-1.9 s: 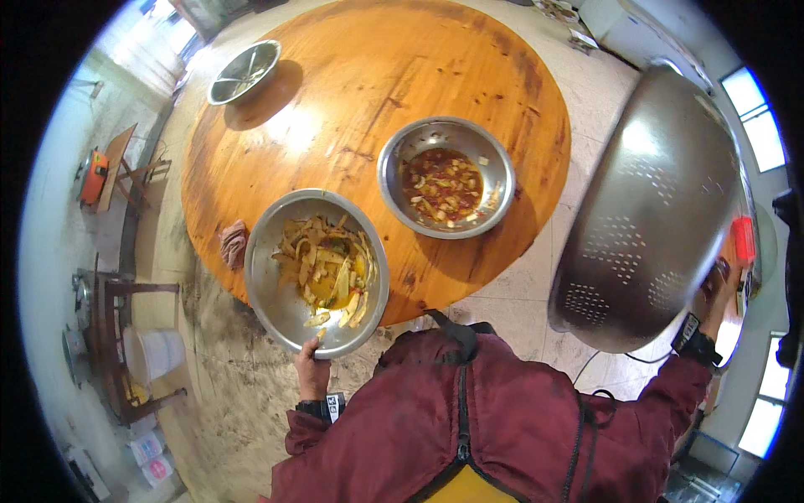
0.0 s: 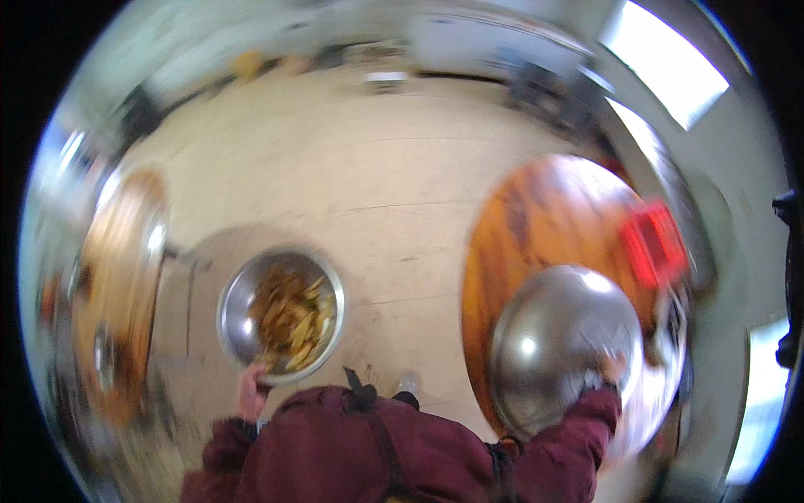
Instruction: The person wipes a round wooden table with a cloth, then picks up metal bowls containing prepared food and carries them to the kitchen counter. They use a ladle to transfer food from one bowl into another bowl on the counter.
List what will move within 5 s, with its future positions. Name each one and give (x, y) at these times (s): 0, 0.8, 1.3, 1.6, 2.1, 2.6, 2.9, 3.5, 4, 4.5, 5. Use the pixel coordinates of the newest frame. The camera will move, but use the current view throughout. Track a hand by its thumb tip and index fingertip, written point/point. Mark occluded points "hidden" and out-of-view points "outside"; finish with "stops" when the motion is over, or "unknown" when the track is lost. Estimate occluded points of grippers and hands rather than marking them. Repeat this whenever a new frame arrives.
perforated metal dome food cover: (565, 350) hidden hidden hidden hidden (189, 287) stops
steel bowl of yellow food strips: (281, 314) (140, 374) (113, 424) (113, 462) (122, 475) (100, 454) (91, 441) (76, 415) (68, 375) (65, 365) (57, 352)
steel bowl of red stew: (104, 356) (104, 356) (104, 356) (104, 356) (98, 337) (87, 346) (87, 349) (86, 335) (83, 316) (79, 330) (73, 335)
left hand: (262, 369)/(265, 366) (148, 413)/(150, 409) (131, 457)/(132, 453) (129, 480)/(130, 477) (133, 488)/(136, 488) (110, 473)/(111, 472) (100, 461)/(101, 460) (82, 436)/(83, 433) (70, 397)/(71, 394) (65, 386)/(67, 384) (54, 373)/(56, 371)
right hand: (607, 345)/(622, 344) (179, 374)/(184, 370) (123, 368)/(127, 368) (104, 351)/(109, 354) (102, 350)/(103, 352) (90, 358)/(93, 355) (90, 361)/(92, 359) (88, 353)/(90, 349) (87, 344)/(88, 340) (79, 356)/(82, 351) (72, 361)/(75, 357)

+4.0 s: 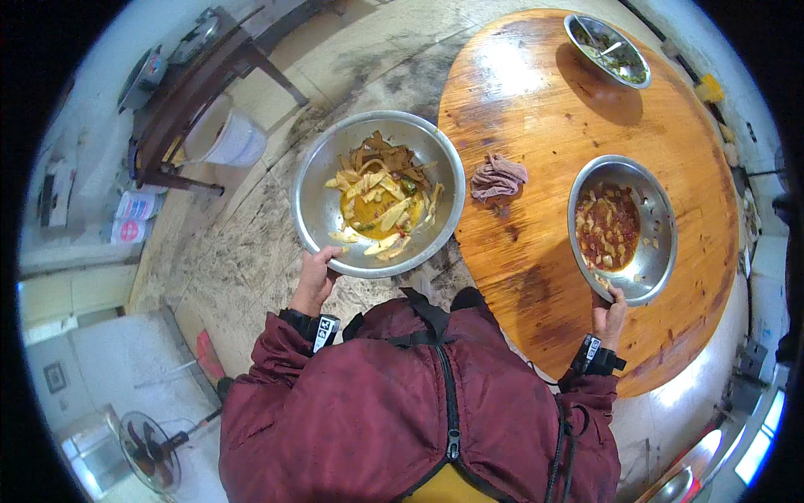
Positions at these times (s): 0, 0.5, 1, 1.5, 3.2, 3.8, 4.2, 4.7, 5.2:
steel bowl of yellow food strips: (378, 194) (374, 154) (399, 115) (434, 57) hidden (277, 197) (269, 215) (192, 303) (186, 343)
steel bowl of red stew: (622, 230) (615, 248) (616, 248) (646, 240) (646, 240) (646, 240) (655, 233) (609, 207) (331, 229)
steel bowl of chopped greens: (607, 50) (607, 50) (607, 50) (607, 50) (362, 69) (247, 69) (201, 86) (78, 226) (126, 392)
pinkish-brown cloth: (498, 179) (498, 179) (498, 179) (498, 179) (498, 179) (544, 367) (606, 341) (580, 333) (400, 340)
pair of steel ladles: (601, 48) (601, 48) (601, 48) (601, 48) (366, 48) (244, 49) (195, 66) (65, 226) (116, 395)
left hand: (334, 246)/(335, 233) (325, 197)/(333, 193) (334, 151)/(341, 148) (367, 61)/(372, 64) (277, 127)/(292, 117) (186, 220)/(190, 193) (169, 255)/(171, 234) (144, 370)/(141, 349) (179, 459)/(170, 446)
right hand: (606, 289)/(606, 279) (601, 307)/(602, 298) (598, 313)/(597, 304) (620, 97)/(598, 99) (573, 238)/(576, 250) (595, 340)/(600, 323) (674, 301)/(649, 313) (626, 286)/(616, 299) (371, 258)/(367, 270)

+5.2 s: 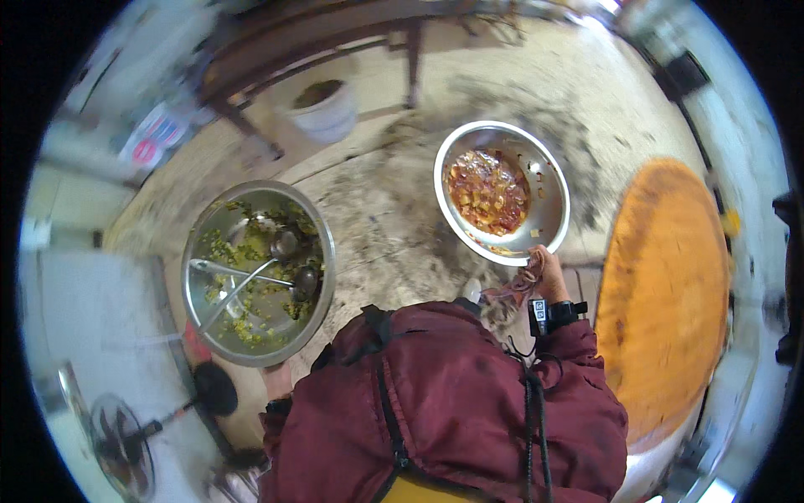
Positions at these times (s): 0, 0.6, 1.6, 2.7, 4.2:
steel bowl of yellow food strips: (348, 237) (305, 257) (227, 102) hidden (141, 170)
steel bowl of red stew: (501, 192) (381, 122) (275, 44) (208, 60) (147, 108)
steel bowl of chopped greens: (259, 273) (237, 241) (186, 100) (158, 96) (118, 178)
pinkish-brown cloth: (518, 285) (431, 143) (301, 35) (224, 44) (155, 97)
pair of steel ladles: (251, 275) (238, 241) (184, 102) (158, 97) (117, 181)
left hand: (284, 342)/(274, 328) (283, 293)/(271, 289) (210, 124)/(207, 127) (175, 108)/(175, 115) (131, 192)/(134, 189)
right hand: (542, 233)/(534, 239) (417, 121)/(420, 128) (287, 28)/(289, 30) (213, 45)/(213, 44) (147, 99)/(147, 98)

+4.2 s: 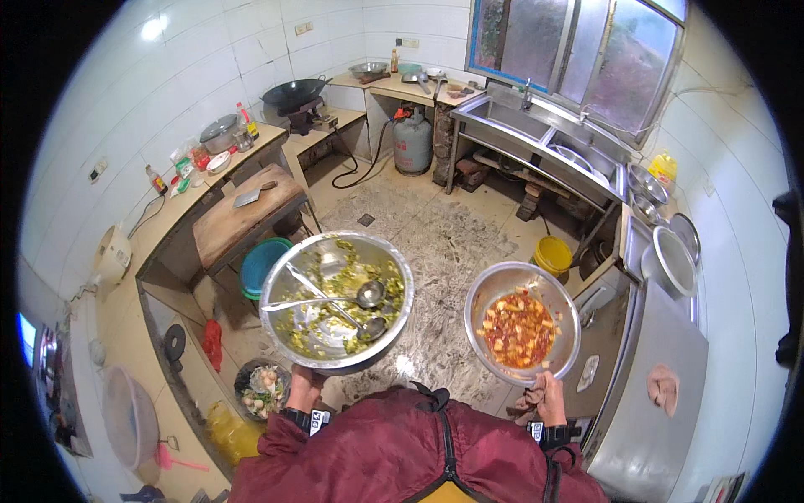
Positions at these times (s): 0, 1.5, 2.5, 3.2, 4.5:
steel bowl of yellow food strips: (352, 368) (368, 149) (370, 131) (368, 119) hidden
steel bowl of red stew: (521, 323) (509, 161) (501, 151) (483, 151) (456, 126)
steel bowl of chopped greens: (337, 299) (357, 122) (359, 109) (360, 101) (379, 82)
pinkish-brown cloth: (526, 402) (519, 192) (487, 178) (486, 170) (471, 143)
pair of steel ladles: (328, 299) (354, 123) (353, 109) (357, 100) (377, 76)
left hand: (298, 350)/(312, 344) (346, 148)/(347, 148) (355, 129)/(353, 129) (348, 118)/(332, 104) (345, 88)/(345, 89)
right hand: (538, 371)/(537, 381) (529, 187)/(527, 188) (516, 179)/(514, 180) (500, 171)/(500, 175) (473, 135)/(472, 139)

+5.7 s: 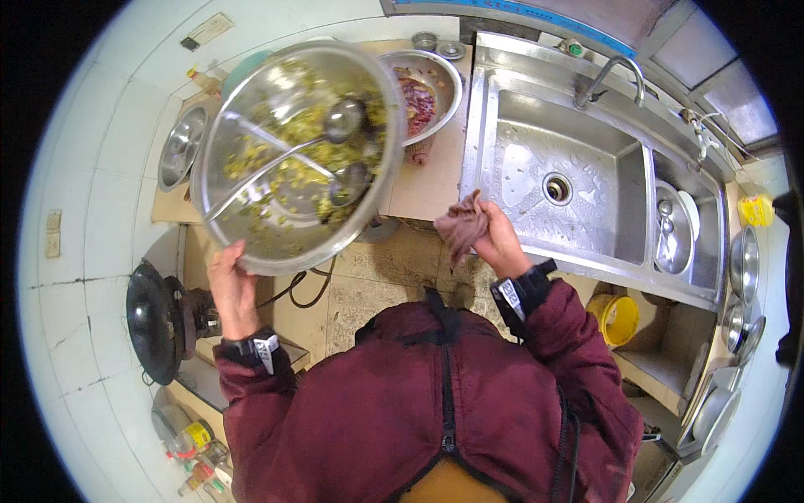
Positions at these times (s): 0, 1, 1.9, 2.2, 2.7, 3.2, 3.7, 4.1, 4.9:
steel bowl of chopped greens: (299, 157) (333, 191) (354, 284) (362, 381) (369, 460) outside outside outside outside
pinkish-brown cloth: (462, 226) hidden (419, 206) (419, 206) (419, 206) hidden hidden hidden hidden
pair of steel ladles: (291, 151) (324, 189) (352, 284) (362, 383) (382, 470) outside outside outside outside
left hand: (238, 244)/(237, 241) (268, 260)/(268, 256) (333, 389)/(322, 384) (378, 419)/(344, 416) (410, 485)/(398, 478) outside outside outside outside
right hand: (479, 201)/(466, 201) (446, 211)/(441, 181) (424, 301)/(412, 292) (413, 363)/(398, 351) (396, 447)/(393, 441) outside outside outside outside

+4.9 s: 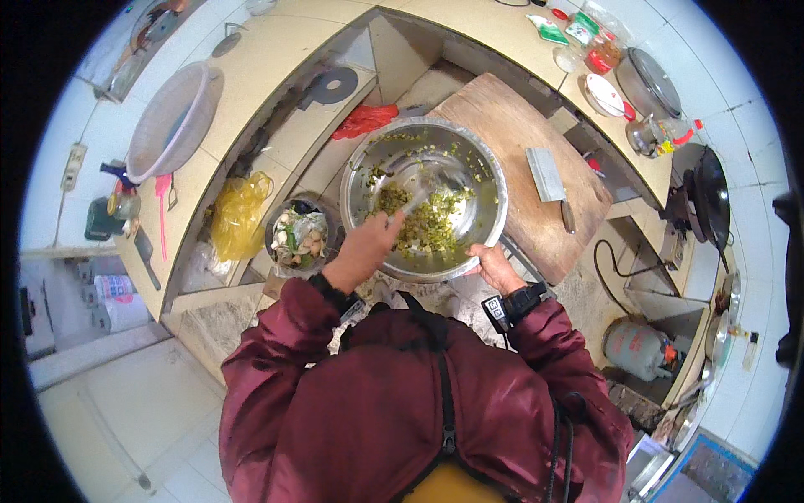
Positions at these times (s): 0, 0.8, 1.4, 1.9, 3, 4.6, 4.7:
steel bowl of chopped greens: (423, 199) (456, 195) (379, 184) (311, 188) (298, 188) (309, 198) (310, 199)
pair of steel ladles: (417, 199) (394, 182) (334, 212) (289, 192) (306, 213) (271, 195) (270, 191)
left hand: (379, 236)/(394, 215) (342, 223)/(360, 200) (310, 262)/(316, 238) (282, 242)/(281, 221) (286, 254)/(289, 239) (256, 243)/(255, 223) (257, 238)/(255, 218)
right hand: (468, 248)/(468, 233) (490, 249)/(489, 238) (420, 222)/(418, 219) (343, 221)/(350, 206) (325, 215)/(331, 193) (335, 215)/(343, 193) (334, 215)/(341, 196)

